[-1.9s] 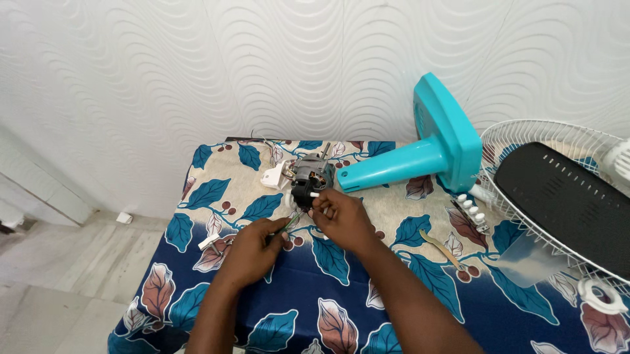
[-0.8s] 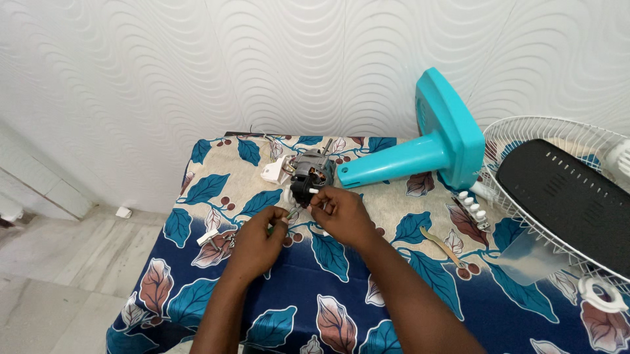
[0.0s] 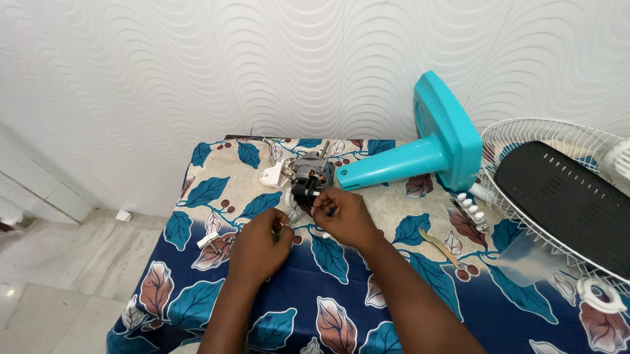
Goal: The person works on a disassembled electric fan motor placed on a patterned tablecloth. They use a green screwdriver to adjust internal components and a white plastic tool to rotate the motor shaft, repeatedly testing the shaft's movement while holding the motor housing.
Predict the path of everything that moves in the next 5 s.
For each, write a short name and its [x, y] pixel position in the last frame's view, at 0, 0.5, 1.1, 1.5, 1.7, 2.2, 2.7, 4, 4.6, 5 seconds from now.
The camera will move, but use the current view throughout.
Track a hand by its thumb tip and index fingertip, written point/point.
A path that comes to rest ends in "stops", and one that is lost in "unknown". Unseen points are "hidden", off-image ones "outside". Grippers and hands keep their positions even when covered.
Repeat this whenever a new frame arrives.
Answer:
green screwdriver: hidden [283, 252] [283, 252] [283, 252] [283, 252] [283, 252] [283, 252] [335, 174] [337, 189] [338, 188]
left hand: [289, 228]/[283, 223] [310, 201]/[294, 177] [309, 203]/[294, 178] [308, 205]/[298, 179] [309, 204]/[300, 179] [311, 206]/[300, 181] [308, 204]/[296, 181] stops
right hand: [313, 214]/[316, 208] [315, 210]/[318, 204] [315, 191]/[316, 183] [314, 192]/[313, 185] [314, 192]/[312, 185] [312, 191]/[312, 186] [314, 195]/[309, 184] [327, 184]/[329, 180] [329, 192]/[333, 184] [330, 190]/[334, 184]

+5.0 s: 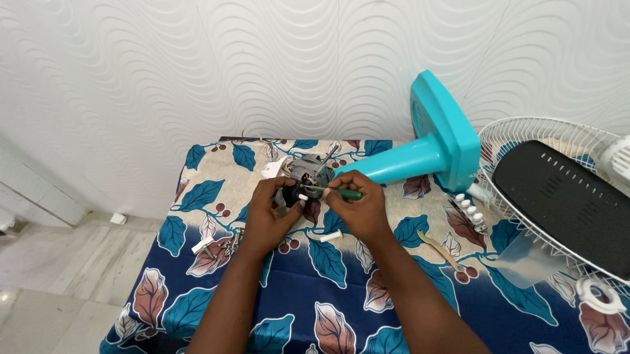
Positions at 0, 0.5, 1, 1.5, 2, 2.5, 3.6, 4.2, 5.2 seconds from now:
right hand: [326, 193]/[331, 187] [326, 198]/[331, 194] [323, 198]/[328, 190] [322, 197]/[331, 192] [323, 198]/[332, 190] [322, 191]/[332, 199] [323, 198]/[331, 188] [319, 194]/[327, 192] [321, 203]/[327, 194]

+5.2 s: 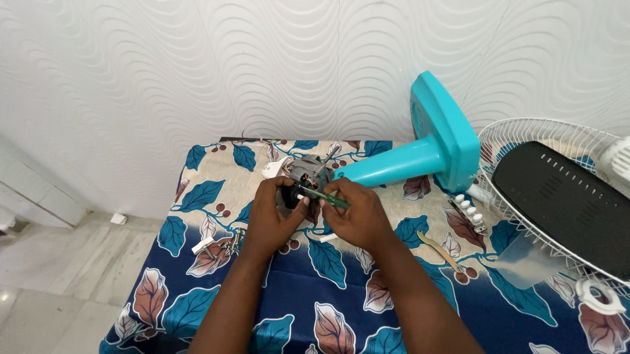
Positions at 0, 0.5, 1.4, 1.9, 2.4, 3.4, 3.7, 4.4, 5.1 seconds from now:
right hand: [322, 204]/[328, 195] [324, 197]/[329, 190] [325, 195]/[330, 190] [328, 197]/[337, 189] [328, 200]/[337, 192] [327, 194]/[337, 186] stops

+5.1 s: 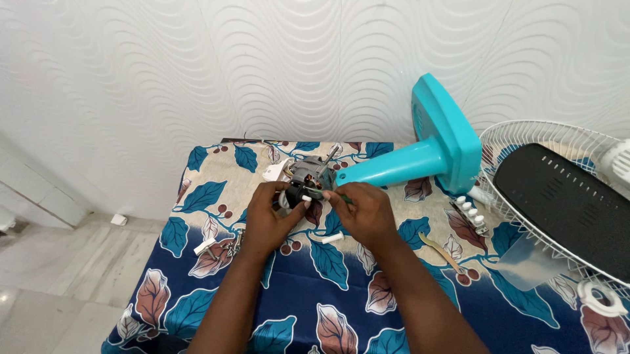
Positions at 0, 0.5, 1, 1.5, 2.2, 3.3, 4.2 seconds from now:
green screwdriver: [328, 194] [330, 194] [327, 195] [347, 218] [348, 209] [346, 205] [344, 206]
white plastic tube knob: [333, 238] [333, 238] [333, 238] [330, 239] [331, 206] [328, 201] [328, 202]
left hand: [306, 207]/[286, 188] [304, 205]/[285, 186] [306, 206]/[286, 186] [307, 205]/[285, 185] [314, 213]/[289, 189] stops
right hand: [324, 195]/[335, 195] [325, 199]/[333, 192] [326, 197]/[335, 200] [330, 235]/[335, 222] [331, 214]/[332, 206] [325, 205]/[329, 202] [323, 210]/[328, 199]

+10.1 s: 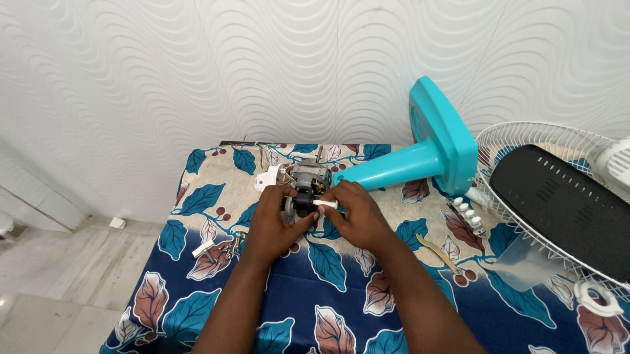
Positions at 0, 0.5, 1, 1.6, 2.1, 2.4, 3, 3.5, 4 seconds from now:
left hand: [316, 217]/[293, 193] [317, 213]/[284, 193] [318, 210]/[285, 210] [317, 211]/[286, 212] [317, 210]/[289, 217] stops

